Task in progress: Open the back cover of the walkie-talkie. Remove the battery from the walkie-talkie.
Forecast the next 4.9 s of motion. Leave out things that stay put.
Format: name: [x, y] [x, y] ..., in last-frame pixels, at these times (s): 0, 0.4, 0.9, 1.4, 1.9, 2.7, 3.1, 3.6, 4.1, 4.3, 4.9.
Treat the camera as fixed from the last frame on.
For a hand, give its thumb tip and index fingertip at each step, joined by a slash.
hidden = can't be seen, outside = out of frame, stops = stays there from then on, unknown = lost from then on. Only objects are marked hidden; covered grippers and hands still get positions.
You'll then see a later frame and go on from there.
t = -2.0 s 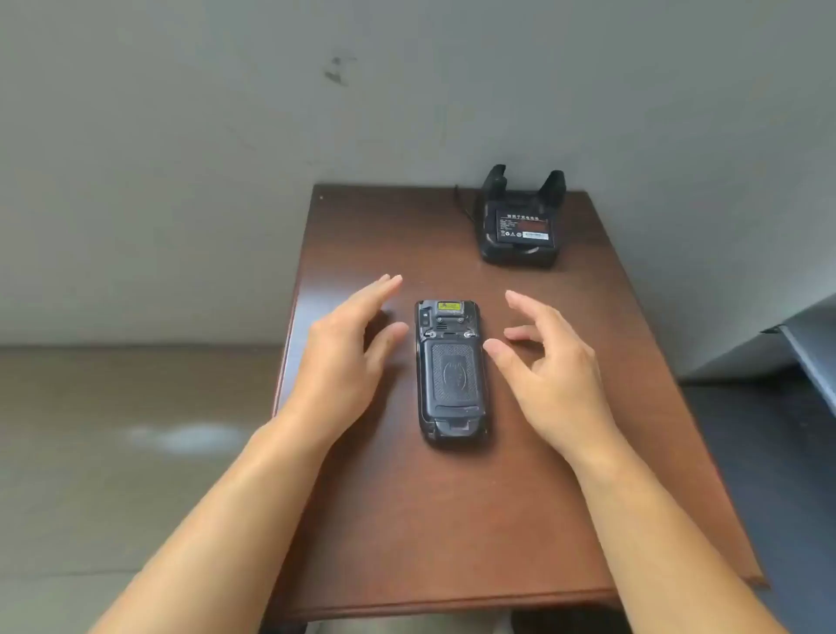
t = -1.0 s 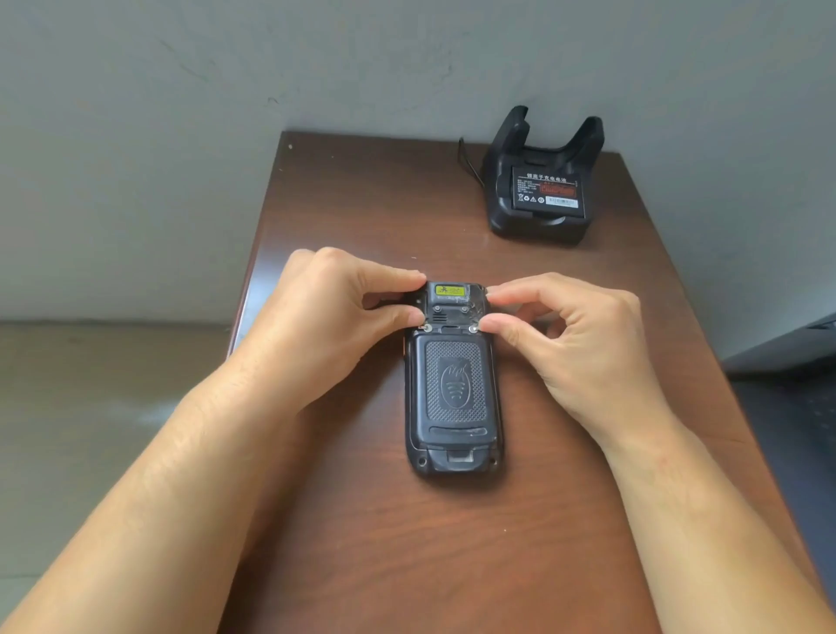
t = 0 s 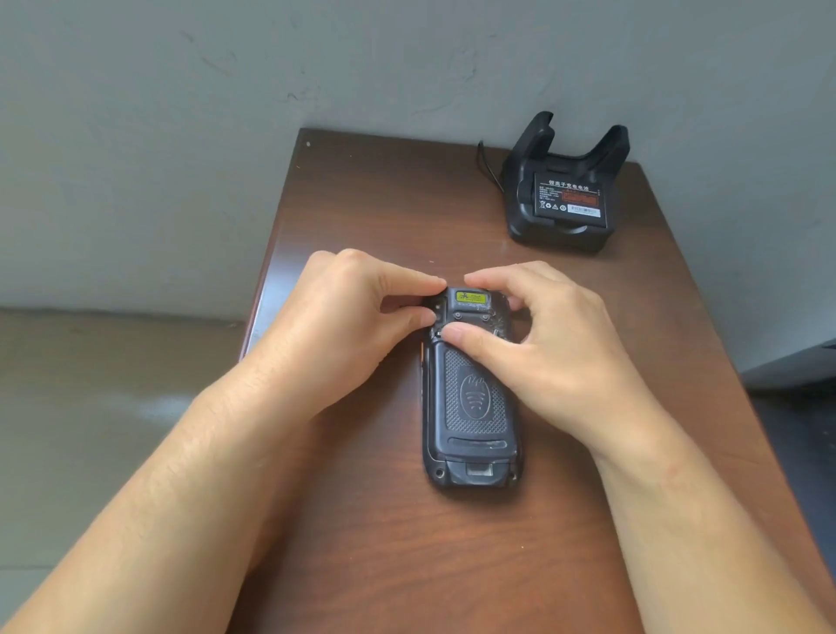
black textured back cover: [474, 396] [474, 396] [474, 396] [474, 396] [471, 395] [491, 392] [572, 384] [598, 406] [615, 416] [618, 417] [603, 428]
left hand: [426, 312]/[443, 278] [429, 305]/[446, 276] [431, 304]/[447, 254] [468, 304]/[454, 277] [465, 303]/[452, 275] [448, 307]/[457, 277] [453, 310]/[461, 278] [469, 300]/[473, 275] [607, 395]/[605, 350] [602, 402]/[600, 355] [594, 401]/[575, 356]
right hand: [444, 327]/[463, 277] [434, 314]/[451, 287] [450, 323]/[465, 266] [435, 378]/[465, 333] [458, 353]/[464, 328] [500, 345]/[489, 325] [579, 338]/[569, 320] [595, 359]/[581, 345] [614, 366]/[598, 351] [618, 370]/[611, 350] [616, 393]/[608, 372]

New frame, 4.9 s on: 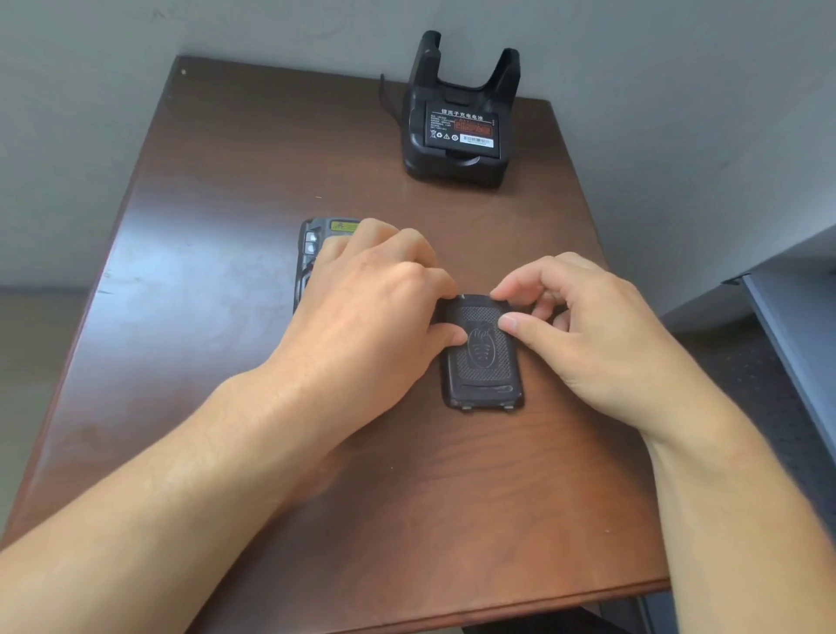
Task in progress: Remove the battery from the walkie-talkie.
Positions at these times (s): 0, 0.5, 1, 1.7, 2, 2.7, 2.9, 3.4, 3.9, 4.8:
black textured back cover: [481, 352] [497, 394] stops
black battery with red and white label: [347, 327] [347, 327] [347, 327] [344, 324] [346, 324] [347, 325] [348, 325] [343, 317] [342, 302] [349, 267]
left hand: [473, 326]/[460, 284] [435, 283]/[430, 224] [331, 315]/[317, 241] [320, 383]/[344, 268] [316, 369]/[340, 273] [312, 376]/[331, 285] [314, 376]/[333, 290] [306, 359]/[326, 294] [303, 317]/[327, 292] [313, 275]/[317, 256]
right hand: [501, 320]/[493, 300] [506, 274]/[512, 229] [362, 328]/[366, 220] [363, 374]/[361, 276] [364, 375]/[355, 279] [372, 371]/[364, 295] [373, 373]/[369, 298] [371, 358]/[370, 285] [364, 337]/[359, 290] [382, 280]/[365, 261]

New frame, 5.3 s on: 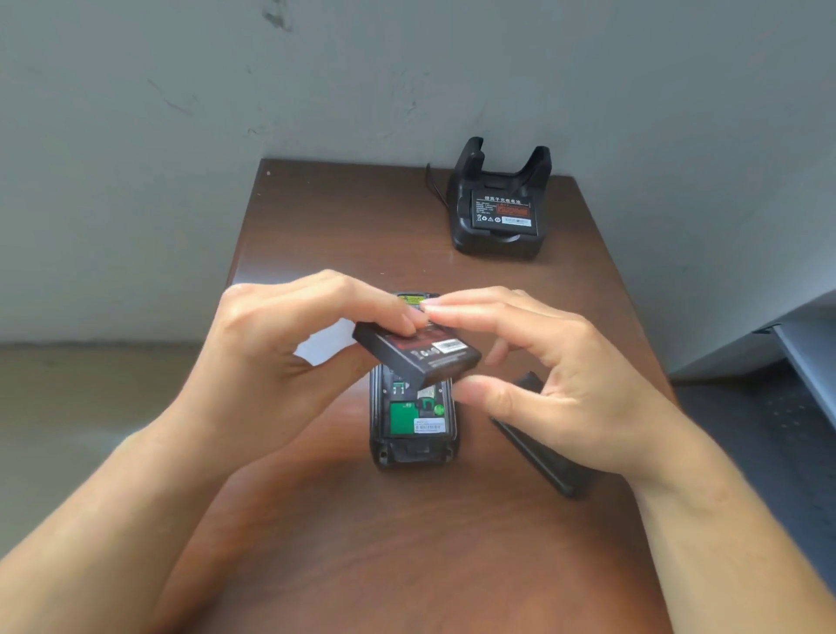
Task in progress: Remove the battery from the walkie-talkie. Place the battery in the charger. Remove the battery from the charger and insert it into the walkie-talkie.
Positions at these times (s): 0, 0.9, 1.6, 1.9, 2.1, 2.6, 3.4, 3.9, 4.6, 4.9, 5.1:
black battery with red and white label: [418, 349] [525, 331] stops
black battery with red and white label: [503, 212] [503, 212] [503, 212] [503, 212] [503, 212] [503, 212] [500, 210] [504, 197] [487, 214] [436, 298] [421, 340]
left hand: [386, 331]/[398, 322] [494, 370]/[484, 299] [517, 357]/[500, 306] [513, 357]/[501, 297] [519, 345]/[516, 282] [504, 248]/[513, 149] [479, 247]/[475, 138] [484, 247]/[473, 152] [415, 241]/[419, 168] [390, 348]/[410, 265] [376, 324]/[395, 314]
right hand: [456, 378]/[432, 314] [534, 368]/[537, 299] [544, 353]/[541, 293] [552, 355]/[548, 284] [547, 340]/[560, 253] [513, 245]/[525, 183] [495, 230]/[494, 193] [493, 222]/[494, 176] [486, 248]/[468, 189] [456, 325]/[409, 272] [445, 365]/[395, 312]

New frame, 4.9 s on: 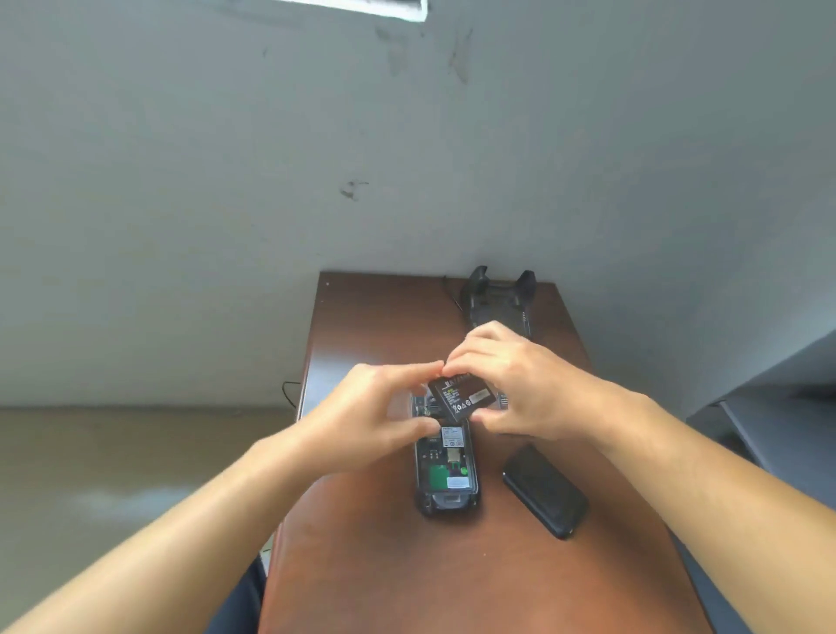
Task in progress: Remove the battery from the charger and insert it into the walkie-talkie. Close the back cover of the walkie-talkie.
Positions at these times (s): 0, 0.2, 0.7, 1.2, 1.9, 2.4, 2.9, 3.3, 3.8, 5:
black battery with red and white label: [464, 393] [455, 422] [445, 435] [457, 449] [454, 463] [450, 465] [450, 450] stops
left hand: [436, 428]/[446, 370] [427, 412]/[438, 405] [427, 449]/[430, 423] [446, 480]/[443, 440] [443, 482]/[430, 453] [441, 487]/[427, 453] [441, 477]/[428, 443] [444, 476]/[424, 423] [441, 474]/[438, 439] [437, 470]/[435, 422]
right hand: [477, 411]/[444, 374] [470, 439]/[436, 402] [469, 449]/[456, 372] [463, 490]/[478, 418] [468, 484]/[464, 442] [464, 487]/[462, 445] [455, 481]/[460, 428] [458, 473]/[461, 427] [454, 472]/[459, 428] [513, 484]/[535, 437]

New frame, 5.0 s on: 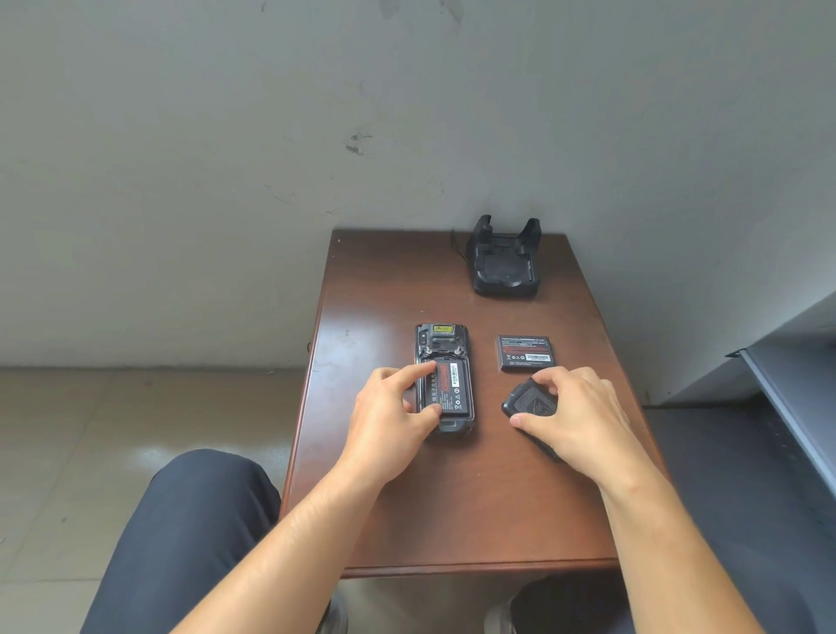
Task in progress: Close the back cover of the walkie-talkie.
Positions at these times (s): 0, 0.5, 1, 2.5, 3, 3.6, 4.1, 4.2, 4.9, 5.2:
black textured back cover: [533, 409] [528, 409] [465, 377] [448, 379] [445, 380] [446, 381] stops
left hand: [436, 400]/[435, 357] [436, 401]/[437, 361] [436, 390]/[435, 380] [428, 395]/[425, 391] [430, 396]/[417, 384] [434, 394]/[435, 346] stops
right hand: [510, 415]/[534, 375] [525, 383]/[511, 363] [478, 354]/[475, 338] [468, 401]/[475, 387] [462, 402]/[471, 380] [457, 407]/[472, 352] [452, 378]/[460, 344] [453, 371]/[457, 343] [456, 367]/[465, 355] [457, 366]/[463, 356]

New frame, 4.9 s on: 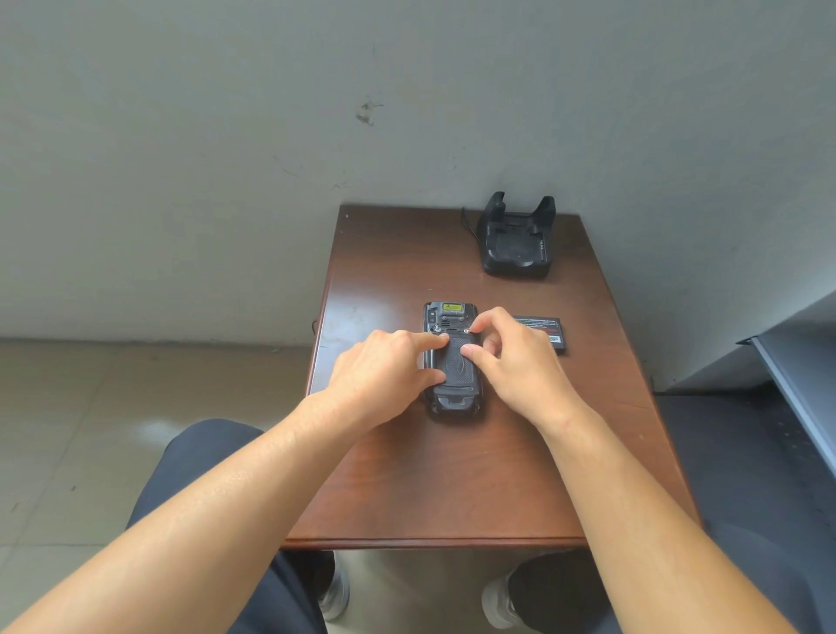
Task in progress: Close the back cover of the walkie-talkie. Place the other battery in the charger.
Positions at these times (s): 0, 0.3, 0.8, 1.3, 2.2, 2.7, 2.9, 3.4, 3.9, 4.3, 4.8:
black battery with red and white label: [539, 333] [539, 333] [539, 333] [539, 333] [539, 333] [536, 333] [535, 333] [533, 330] [561, 223] [595, 198] [581, 198]
left hand: [444, 367]/[445, 330] [444, 366]/[444, 329] [442, 368]/[445, 331] [415, 331]/[436, 324] [451, 346]/[434, 332] [455, 345]/[434, 330] [455, 345]/[434, 331] [453, 342]/[433, 329] [448, 298]/[437, 296] [517, 263]/[501, 167] [508, 276]/[507, 209]
right hand: [465, 345]/[474, 334] [466, 345]/[472, 335] [450, 357]/[461, 335] [449, 356]/[461, 333] [452, 354]/[464, 334] [470, 341]/[476, 301] [517, 347]/[515, 291] [529, 348]/[522, 320] [544, 255]/[539, 221] [572, 235]/[568, 199] [564, 234]/[560, 201]

